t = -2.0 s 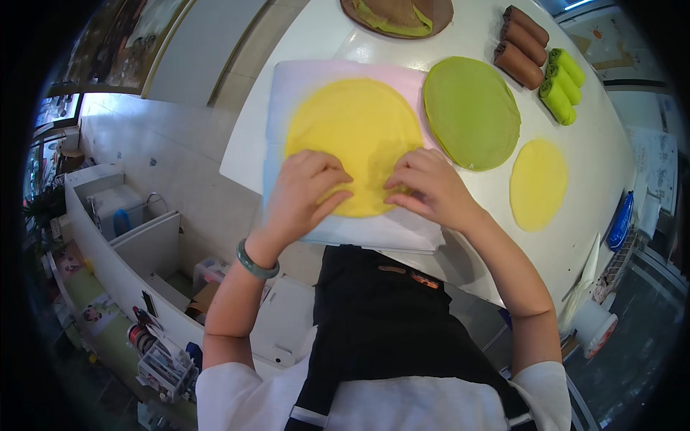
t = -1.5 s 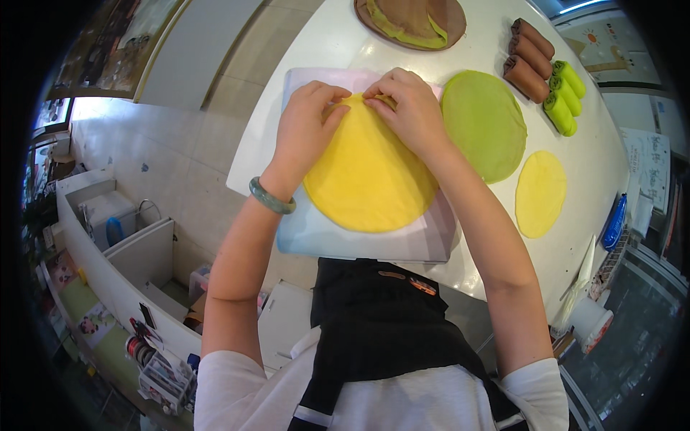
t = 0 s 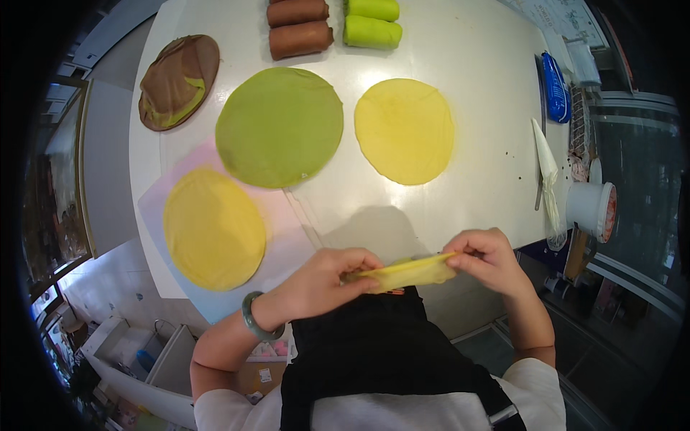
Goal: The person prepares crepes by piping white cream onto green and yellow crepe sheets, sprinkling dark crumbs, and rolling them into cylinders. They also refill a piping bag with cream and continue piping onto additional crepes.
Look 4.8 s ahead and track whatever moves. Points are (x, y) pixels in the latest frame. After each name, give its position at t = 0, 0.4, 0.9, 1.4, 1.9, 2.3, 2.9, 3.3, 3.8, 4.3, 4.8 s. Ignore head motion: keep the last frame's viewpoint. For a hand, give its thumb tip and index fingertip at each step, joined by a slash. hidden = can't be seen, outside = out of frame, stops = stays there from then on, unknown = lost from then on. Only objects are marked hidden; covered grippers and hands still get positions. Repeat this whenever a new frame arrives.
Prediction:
yellow crepe sheet: (408, 274) (404, 200) (411, 200) stops
yellow crepe sheet: (215, 228) (215, 228) (215, 228) (215, 228) (225, 234) (224, 235) (225, 237) (228, 260) (376, 316) (504, 191) (468, 128)
left hand: (372, 279)/(377, 269) (378, 156)/(373, 154) (390, 196)/(397, 163) (163, 230)/(161, 224) (177, 217)/(172, 210) (180, 213)/(172, 207) (196, 228)/(189, 225) (209, 272)/(203, 261) (339, 365)/(355, 348) (491, 160)/(487, 167) (451, 72)/(446, 75)
right hand: (445, 256)/(441, 253) (430, 152)/(433, 156) (429, 156)/(428, 148) (224, 203)/(213, 190) (184, 198)/(180, 195) (184, 200)/(179, 196) (202, 203)/(189, 198) (235, 242)/(224, 237) (424, 338)/(413, 326) (528, 167)/(521, 169) (485, 85)/(482, 88)

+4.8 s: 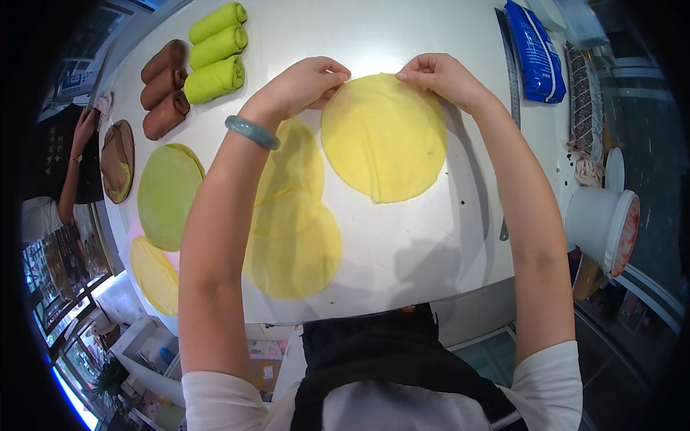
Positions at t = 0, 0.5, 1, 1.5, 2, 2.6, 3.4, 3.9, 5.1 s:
yellow crepe sheet: (154, 275) (154, 275) (154, 275) (154, 275) (154, 275) (156, 276) (152, 283) (174, 262) (187, 366)
left hand: (338, 73)/(340, 77) (328, 193)/(339, 172) (324, 184)/(334, 172) (178, 266)/(174, 257) (142, 255)/(139, 249) (141, 251)/(137, 246) (140, 246)/(135, 243) (148, 239)/(149, 233) (171, 387)/(170, 382)
right hand: (397, 73)/(401, 76) (445, 142)/(452, 145) (452, 141)/(456, 139) (361, 200)/(360, 175) (146, 242)/(142, 235) (146, 232)/(145, 226) (145, 242)/(141, 235) (159, 208)/(164, 203) (213, 381)/(207, 375)

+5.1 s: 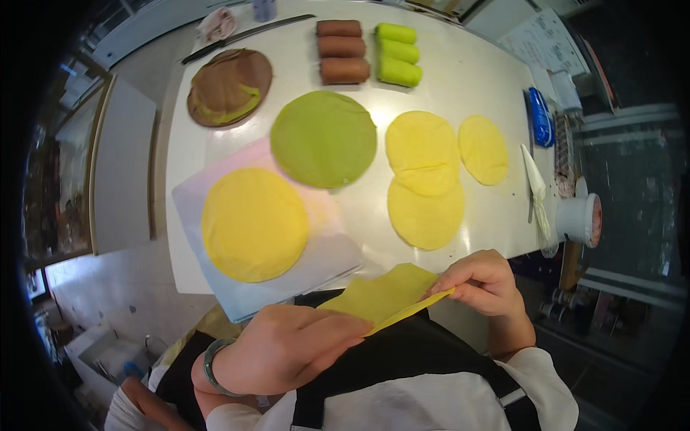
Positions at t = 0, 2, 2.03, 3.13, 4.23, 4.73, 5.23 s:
yellow crepe sheet: (386, 297) (489, 194) stops
yellow crepe sheet: (254, 224) (254, 224) (254, 224) (245, 229) (244, 227) (255, 229) (227, 141)
left hand: (354, 343)/(362, 329) (471, 218)/(479, 189) (462, 219)/(469, 189) (278, 277)/(274, 271) (271, 261)/(265, 253) (235, 219)/(235, 219) (179, 141)/(183, 143)
right hand: (445, 289)/(435, 287) (537, 190)/(557, 181) (537, 189)/(558, 181) (298, 263)/(295, 256) (287, 253)/(282, 244) (262, 197)/(266, 198) (254, 101)/(255, 107)

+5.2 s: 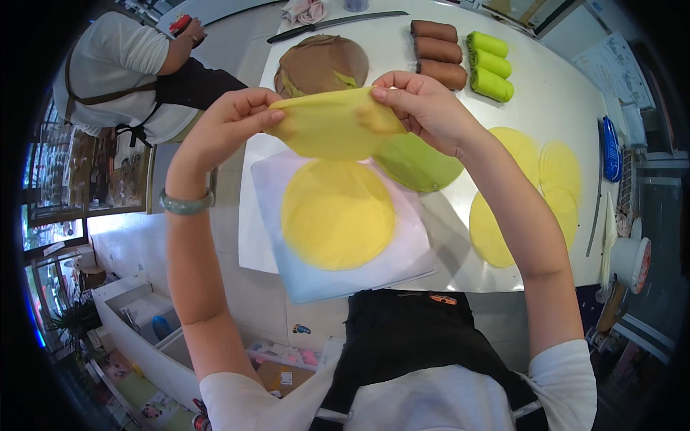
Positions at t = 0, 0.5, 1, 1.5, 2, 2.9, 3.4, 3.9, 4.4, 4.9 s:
yellow crepe sheet: (332, 125) (600, 243) (612, 183) (597, 193) stops
left hand: (282, 115)/(284, 118) (577, 215)/(570, 216) (600, 184)/(596, 182) (571, 223)/(581, 212) (421, 237)/(424, 226) (376, 255)/(371, 249) (383, 249)/(377, 244) (390, 245)/(380, 240) (392, 237)/(381, 237) (387, 238)/(381, 237)
right hand: (371, 90)/(368, 97) (607, 235)/(604, 234) (618, 197)/(615, 196) (588, 231)/(588, 222) (534, 244)/(533, 235) (395, 228)/(392, 227) stops

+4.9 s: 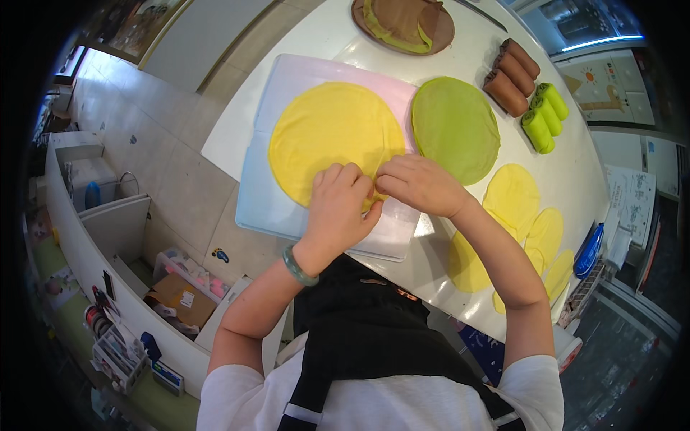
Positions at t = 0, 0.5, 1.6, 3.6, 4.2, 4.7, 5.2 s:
yellow crepe sheet: (336, 142) (336, 143) (334, 143) (542, 305) (537, 309) (535, 302) (534, 302)
left hand: (372, 201)/(368, 196) (370, 200)/(367, 193) (348, 178)/(342, 168) (529, 308)/(529, 305) (531, 296)/(539, 293) (553, 247)/(558, 245) (543, 271)/(546, 270)
right hand: (389, 194)/(386, 189) (383, 197)/(383, 189) (364, 175)/(365, 167) (532, 320)/(532, 316) (536, 310)/(542, 304) (549, 287)/(549, 287) (544, 292)/(547, 292)

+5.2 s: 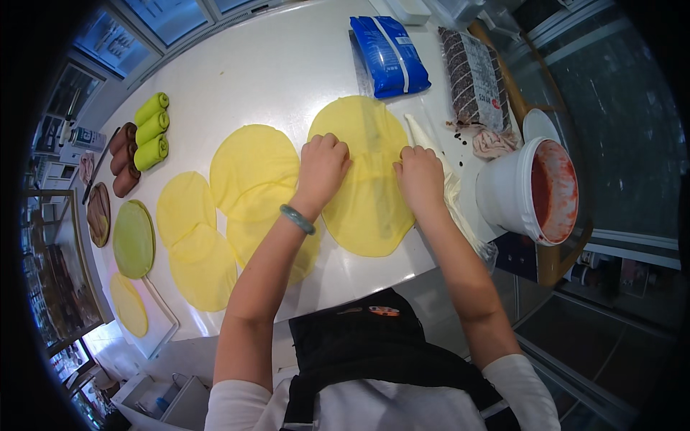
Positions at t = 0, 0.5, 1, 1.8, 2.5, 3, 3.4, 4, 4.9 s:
piping bag of white cream: (445, 178) (445, 178) (434, 201) (151, 328) (234, 182) (172, 199) (211, 183) (220, 296) (218, 294)
left hand: (347, 160)/(344, 157) (338, 158)/(334, 145) (416, 186)/(463, 156) unknown
right hand: (400, 165)/(406, 159) (417, 174)/(432, 151) (424, 204)/(448, 170) (173, 316)/(147, 288) (223, 155)/(220, 177) (152, 188)/(163, 199) (190, 172)/(201, 189) (192, 282)/(207, 294) (191, 277)/(206, 291)

